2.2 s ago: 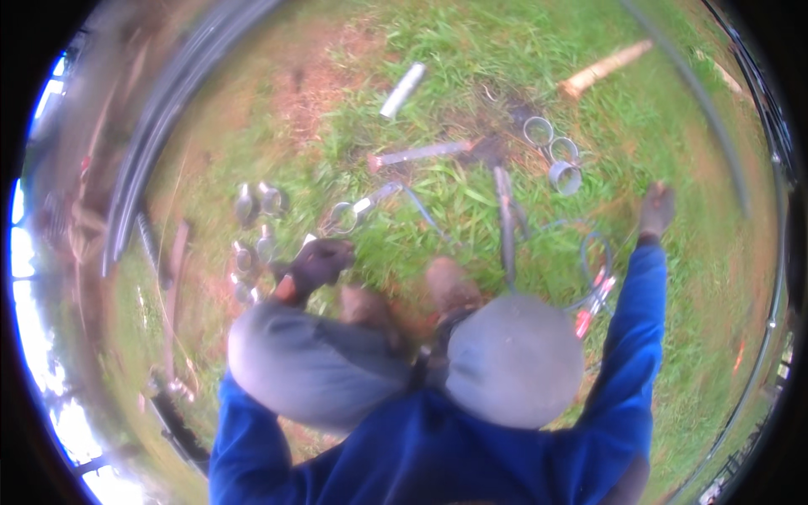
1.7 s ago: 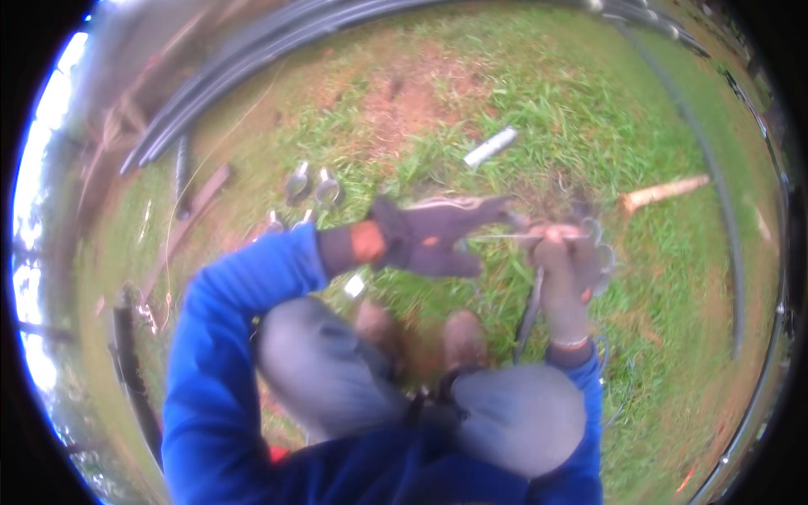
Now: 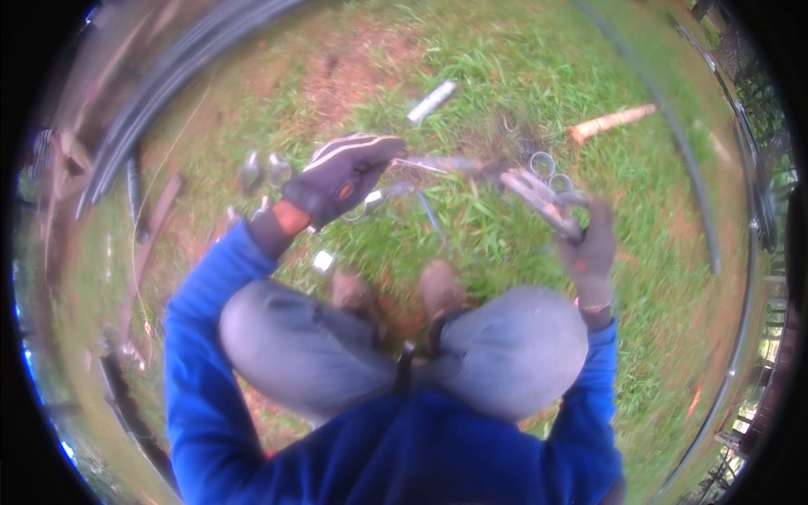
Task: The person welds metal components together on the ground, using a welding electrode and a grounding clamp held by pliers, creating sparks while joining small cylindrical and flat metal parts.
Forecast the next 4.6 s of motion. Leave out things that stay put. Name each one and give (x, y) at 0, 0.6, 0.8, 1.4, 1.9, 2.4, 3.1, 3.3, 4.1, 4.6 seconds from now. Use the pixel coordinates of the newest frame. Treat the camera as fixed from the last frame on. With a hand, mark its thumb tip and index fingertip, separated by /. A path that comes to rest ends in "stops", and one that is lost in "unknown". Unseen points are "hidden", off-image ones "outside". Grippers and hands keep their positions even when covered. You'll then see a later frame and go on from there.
welding electrode rod: (420, 165) (426, 181) (426, 183) (448, 127) (522, 143) (483, 148) (454, 174) (446, 184) (439, 197) (436, 197)
plier-like electrode holder: (544, 205) (499, 217) (497, 218) (543, 202) (580, 255) (563, 235) (530, 237) (521, 240) (504, 243) (501, 246)
metal ring with flat tab: (364, 205) (364, 205) (364, 205) (364, 205) (364, 205) (380, 186) stops
left hand: (387, 163)/(405, 147) (397, 189)/(422, 155) (395, 183)/(420, 156) (359, 147)/(356, 118) (345, 224)/(346, 220) (357, 195)/(362, 187) (374, 204)/(366, 188) (371, 205)/(363, 188) (365, 199)/(361, 190) (366, 196)/(363, 189)
right hand: (560, 230)/(584, 194) (517, 228)/(547, 198) (528, 232)/(549, 193) (530, 256)/(551, 229) (557, 301)/(571, 282) (545, 288)/(572, 260) (533, 288)/(542, 260) (533, 293)/(540, 265) (517, 286)/(524, 272) (519, 296)/(527, 268)

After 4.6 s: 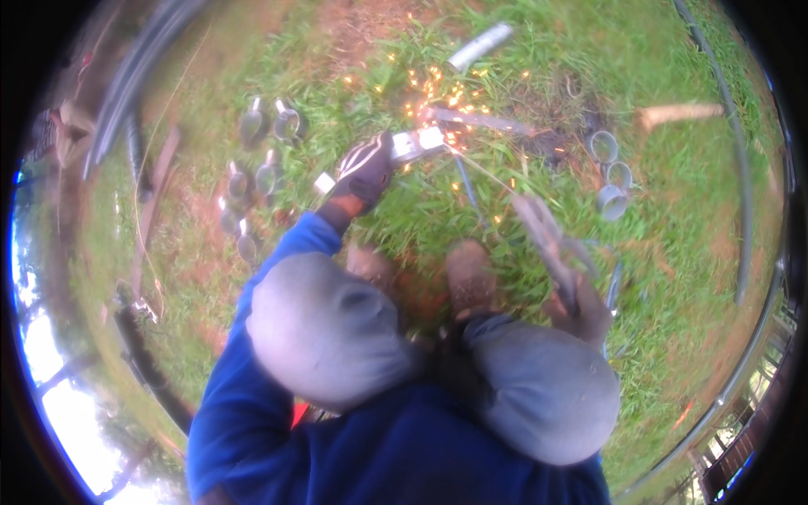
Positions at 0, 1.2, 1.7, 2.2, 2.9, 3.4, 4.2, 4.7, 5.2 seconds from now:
welding electrode rod: (477, 165) (475, 166) (474, 165) (481, 163) (474, 167) (492, 176) (474, 167) stops

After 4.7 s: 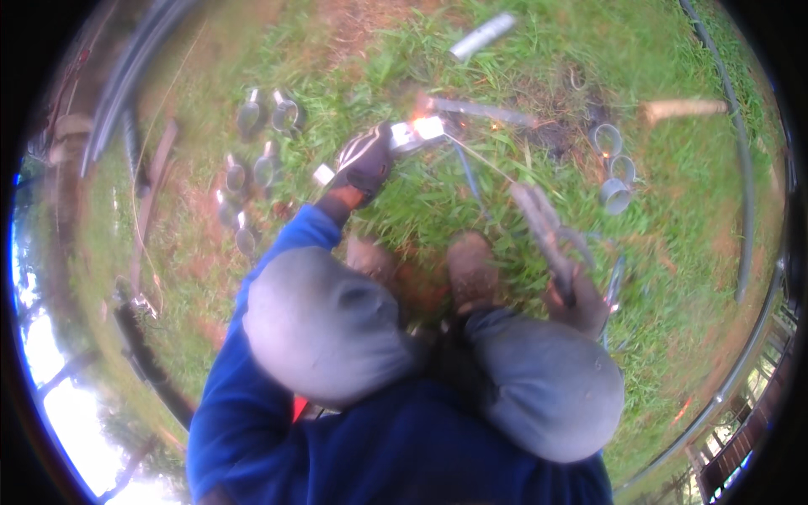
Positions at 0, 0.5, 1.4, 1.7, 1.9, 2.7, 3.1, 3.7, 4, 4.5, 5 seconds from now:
welding electrode rod: (478, 158) (474, 159) (476, 157) (474, 157) (481, 162) (475, 156) (479, 160) (465, 159) stops
right hand: (544, 292)/(569, 259) (543, 290)/(566, 257) (545, 288)/(562, 257) (545, 288)/(564, 256) (541, 288)/(561, 258) (542, 286)/(561, 253) (543, 283)/(561, 257) (541, 293)/(560, 263) (534, 296)/(556, 265) stops

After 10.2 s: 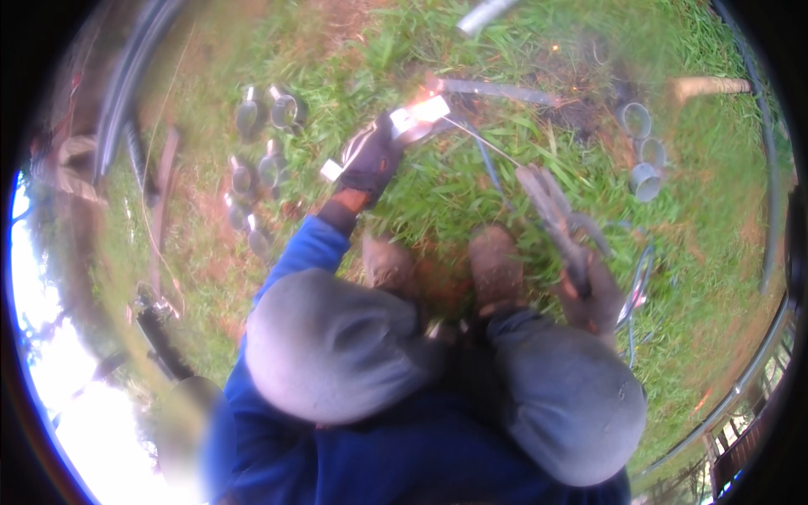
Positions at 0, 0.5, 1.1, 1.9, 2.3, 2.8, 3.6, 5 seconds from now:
welding electrode rod: (481, 140) (495, 151) (478, 145) (483, 140) (475, 140) (477, 142) (478, 146) (480, 148)

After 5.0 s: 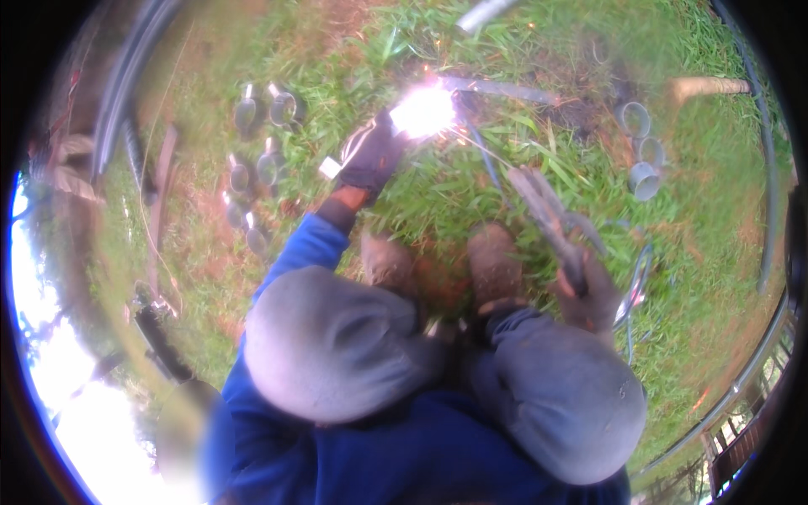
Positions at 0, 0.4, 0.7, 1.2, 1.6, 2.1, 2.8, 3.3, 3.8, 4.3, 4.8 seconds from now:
left hand: (407, 135)/(389, 118) (407, 136)/(389, 116) (402, 141)/(389, 126) (397, 139)/(392, 123) (392, 143)/(393, 114) (392, 136)/(388, 124) (389, 122)/(387, 127) (385, 137)/(381, 116) (387, 124)/(388, 123) stops

